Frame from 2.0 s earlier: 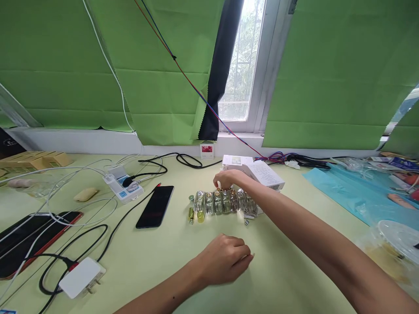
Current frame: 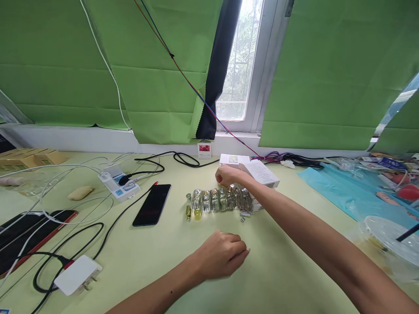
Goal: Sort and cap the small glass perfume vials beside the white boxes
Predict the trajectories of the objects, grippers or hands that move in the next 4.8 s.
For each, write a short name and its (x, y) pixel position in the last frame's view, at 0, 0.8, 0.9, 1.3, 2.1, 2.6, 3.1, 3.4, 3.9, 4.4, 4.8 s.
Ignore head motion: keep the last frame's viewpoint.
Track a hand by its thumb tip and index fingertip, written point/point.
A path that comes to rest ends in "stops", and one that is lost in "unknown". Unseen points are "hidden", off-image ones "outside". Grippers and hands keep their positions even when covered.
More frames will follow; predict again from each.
right hand: (218, 188)/(218, 183) (219, 191)/(219, 186) (220, 191)/(221, 187) (219, 190)/(220, 188) (215, 191)/(213, 185) (214, 190)/(209, 190) (211, 189)/(209, 186) (215, 189)/(209, 185) (220, 188)/(215, 184) stops

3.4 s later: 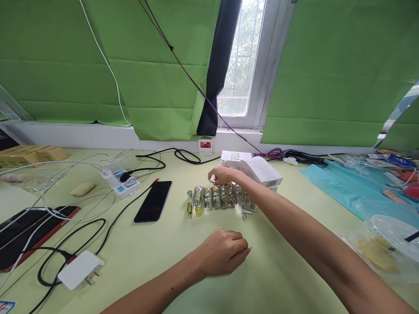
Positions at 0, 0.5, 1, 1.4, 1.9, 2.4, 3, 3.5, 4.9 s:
right hand: (216, 186)/(210, 182) (221, 185)/(216, 181) (214, 187)/(213, 182) (212, 185)/(214, 182) (216, 179)/(217, 181) (222, 189)/(216, 188) (236, 207)/(227, 205) (237, 209)/(230, 209) (234, 208)/(229, 209)

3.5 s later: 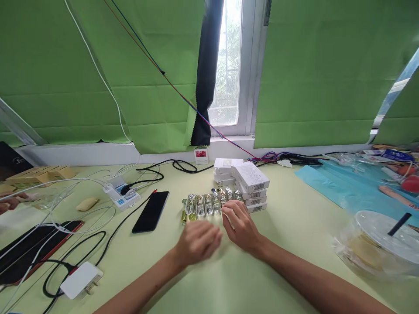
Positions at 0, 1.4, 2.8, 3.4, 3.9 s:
right hand: (227, 215)/(220, 215) (224, 214)/(219, 215) (223, 217)/(217, 219) (222, 221)/(214, 224) (221, 224)/(215, 226)

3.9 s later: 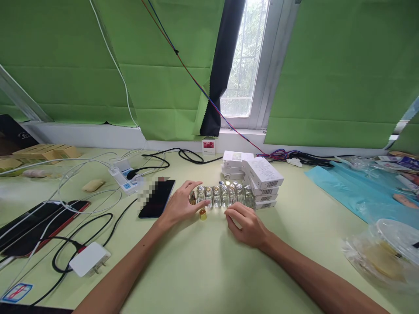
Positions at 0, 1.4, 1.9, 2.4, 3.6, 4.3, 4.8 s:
right hand: (230, 217)/(224, 218) (230, 216)/(225, 219) (232, 212)/(226, 214) (245, 199)/(245, 184) stops

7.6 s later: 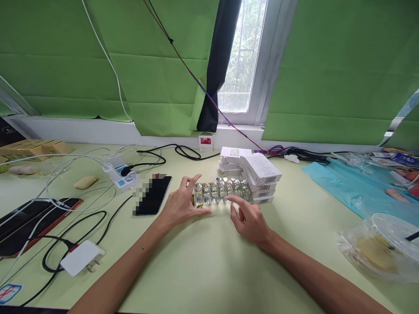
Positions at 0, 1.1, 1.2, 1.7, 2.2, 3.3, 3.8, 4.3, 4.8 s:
oval clear glass perfume bottle: (222, 192) (222, 192) (222, 192) (222, 192) (222, 192) (224, 200) (224, 207) (225, 210) (225, 210)
left hand: (210, 210)/(202, 175) (221, 216)/(219, 220) (224, 222)/(220, 229) (225, 226)/(217, 234) (225, 226)/(219, 234) (224, 222)/(218, 231) (224, 217)/(215, 213) (227, 220)/(222, 202) (227, 219)/(223, 202)
right hand: (234, 207)/(228, 200) (233, 208)/(225, 204) (234, 206)/(228, 199) (230, 206)/(226, 186) (226, 208)/(222, 183) (229, 209)/(222, 191) (234, 207)/(225, 199) (236, 209)/(225, 202) (236, 209)/(225, 202)

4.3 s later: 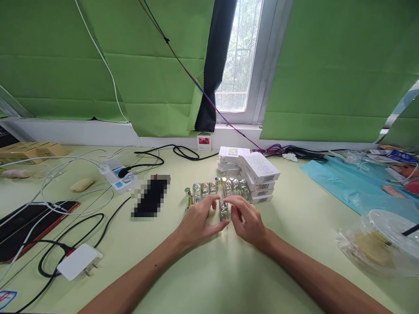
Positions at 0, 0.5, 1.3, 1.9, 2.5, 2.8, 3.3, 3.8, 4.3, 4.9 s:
left hand: (226, 220)/(221, 202) (226, 219)/(222, 202) (220, 218)/(219, 202) (218, 214)/(219, 202) (200, 193)/(198, 198) (203, 196)/(198, 205) (210, 205)/(203, 215) (212, 207)/(205, 217) (213, 208)/(208, 217) (218, 210)/(219, 203)
right hand: (235, 209)/(224, 202) (235, 209)/(223, 202) (236, 208)/(226, 201) (236, 207)/(227, 201) (248, 201)/(242, 197) (247, 199)/(241, 197) (243, 205)/(237, 203) (243, 211)/(235, 209) (241, 211)/(236, 209) (246, 198)/(240, 196)

